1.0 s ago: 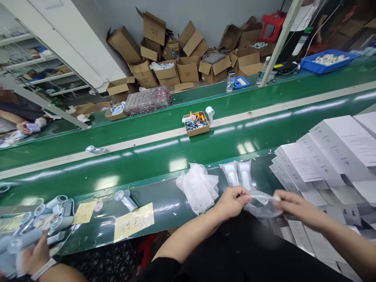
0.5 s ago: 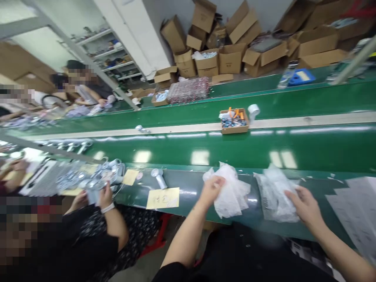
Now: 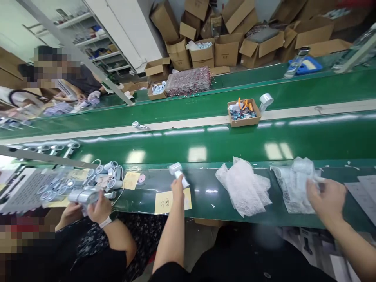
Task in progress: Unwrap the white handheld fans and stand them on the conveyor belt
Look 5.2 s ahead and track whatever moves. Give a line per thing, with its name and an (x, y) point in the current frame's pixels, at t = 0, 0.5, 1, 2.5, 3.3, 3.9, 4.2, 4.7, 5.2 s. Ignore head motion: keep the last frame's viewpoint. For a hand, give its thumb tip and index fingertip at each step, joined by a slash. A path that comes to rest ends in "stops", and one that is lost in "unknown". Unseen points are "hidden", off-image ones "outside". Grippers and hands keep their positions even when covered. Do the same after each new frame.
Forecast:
white handheld fan: (179, 174) (284, 203) (280, 215) (303, 229) (355, 247) (280, 172) (271, 176) (274, 179) (274, 179)
white handheld fan: hidden hidden hidden (182, 180) (182, 180) (182, 180) (178, 177) (268, 196) (271, 231)
translucent plastic bag: hidden hidden (243, 182) (272, 180) (350, 247) (279, 170) (270, 175) (273, 179) (273, 179)
translucent plastic bag: hidden hidden hidden hidden hidden hidden hidden (229, 184) (222, 187)
left hand: (185, 175)/(185, 180) (245, 210)/(246, 205) (260, 200)/(255, 201) (294, 220)/(289, 222) (365, 265)/(367, 269) (210, 179)/(210, 179) (184, 181)/(180, 186) (243, 204)/(240, 200) (227, 198)/(226, 200)
right hand: (299, 181)/(303, 180) (283, 193)/(280, 192) (280, 212)/(268, 203) (291, 217)/(287, 198) outside/(362, 239) (285, 187)/(285, 172) (275, 190)/(273, 180) (263, 189)/(260, 188) (272, 229)/(256, 212)

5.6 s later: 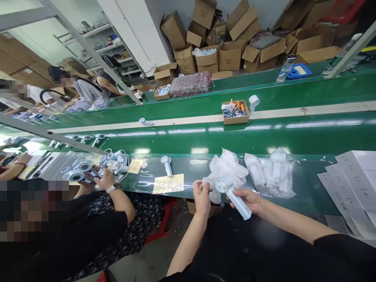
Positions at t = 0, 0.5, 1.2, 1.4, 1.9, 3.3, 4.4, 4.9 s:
white handheld fan: (233, 197) (235, 202) (243, 199) (242, 200) (259, 199) (254, 168) stops
white handheld fan: (167, 164) (167, 164) (167, 164) (167, 164) (167, 164) (238, 186) (241, 203) (240, 198)
translucent plastic bag: (213, 188) (211, 185) (217, 184) (223, 179) (241, 188) (254, 168) stops
translucent plastic bag: hidden hidden hidden hidden hidden (213, 176) (221, 175) (223, 171)
left hand: (207, 182)/(204, 182) (218, 195)/(216, 190) (223, 191)/(225, 188) (240, 201)/(241, 199) (265, 207)/(268, 208) (229, 195)/(226, 188) (227, 197)/(230, 199) (235, 200)/(231, 193)
right hand: (233, 193)/(228, 191) (239, 202)/(226, 191) (235, 196)/(235, 184) (236, 195)/(237, 188) (281, 188)/(279, 193) (236, 178)/(235, 177) (241, 195)/(240, 190) (240, 187)/(243, 187)

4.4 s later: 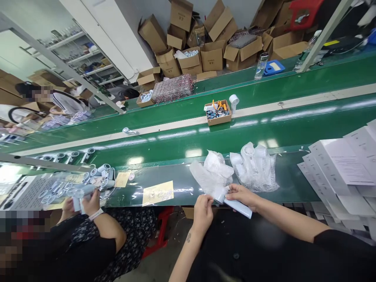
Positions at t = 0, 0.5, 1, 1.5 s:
white handheld fan: (231, 202) (230, 198) (231, 203) (242, 210)
translucent plastic bag: (205, 179) (207, 174) (210, 184) (240, 209)
left hand: (211, 201)/(215, 202) (220, 202)/(216, 196) (217, 203)/(222, 202) (232, 208)/(237, 210)
right hand: (225, 197)/(225, 192) (224, 189)/(227, 188) (229, 195)/(230, 194) (253, 190)/(246, 197)

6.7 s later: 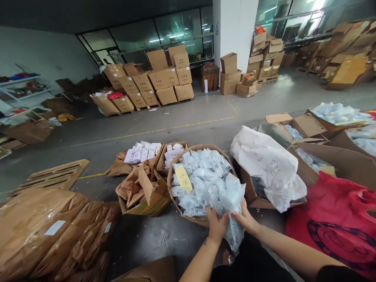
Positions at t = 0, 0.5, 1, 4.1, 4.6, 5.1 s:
bunch of bagged fans: (228, 205) (198, 162) (195, 162) hidden hidden hidden

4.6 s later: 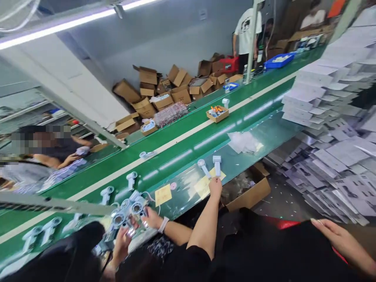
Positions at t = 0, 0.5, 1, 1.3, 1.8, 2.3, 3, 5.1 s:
white handheld fan: (217, 164) (242, 153) (271, 139) (271, 140) (260, 141) (268, 155) (273, 147) (258, 126)
translucent plastic bag: hidden hidden (244, 136) (239, 142) (247, 139) (244, 151) (253, 137) (257, 125)
white handheld fan: (204, 168) (204, 168) (204, 168) (204, 168) (204, 168) (204, 168) (204, 168) (216, 154)

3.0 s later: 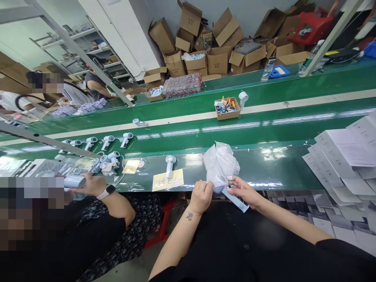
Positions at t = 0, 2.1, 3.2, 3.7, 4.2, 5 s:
white handheld fan: (233, 196) (253, 152) (257, 158) stops
translucent plastic bag: (217, 171) (252, 151) (257, 158) stops
white handheld fan: (170, 165) (183, 160) (246, 180) (248, 186) (244, 179) (241, 153)
translucent plastic bag: hidden hidden (221, 161) (229, 173) (247, 181) (241, 153)
white handheld fan: hidden (166, 160) (166, 160) (166, 160) (166, 160) (211, 162)
left hand: (213, 187)/(213, 186) (187, 160)/(187, 168) (224, 163)/(225, 166) (238, 178)/(239, 179) unknown
right hand: (227, 189)/(227, 180) (245, 156)/(250, 150) (242, 173)/(242, 171) (243, 177)/(245, 178) (251, 174)/(244, 175) (230, 157)/(228, 160)

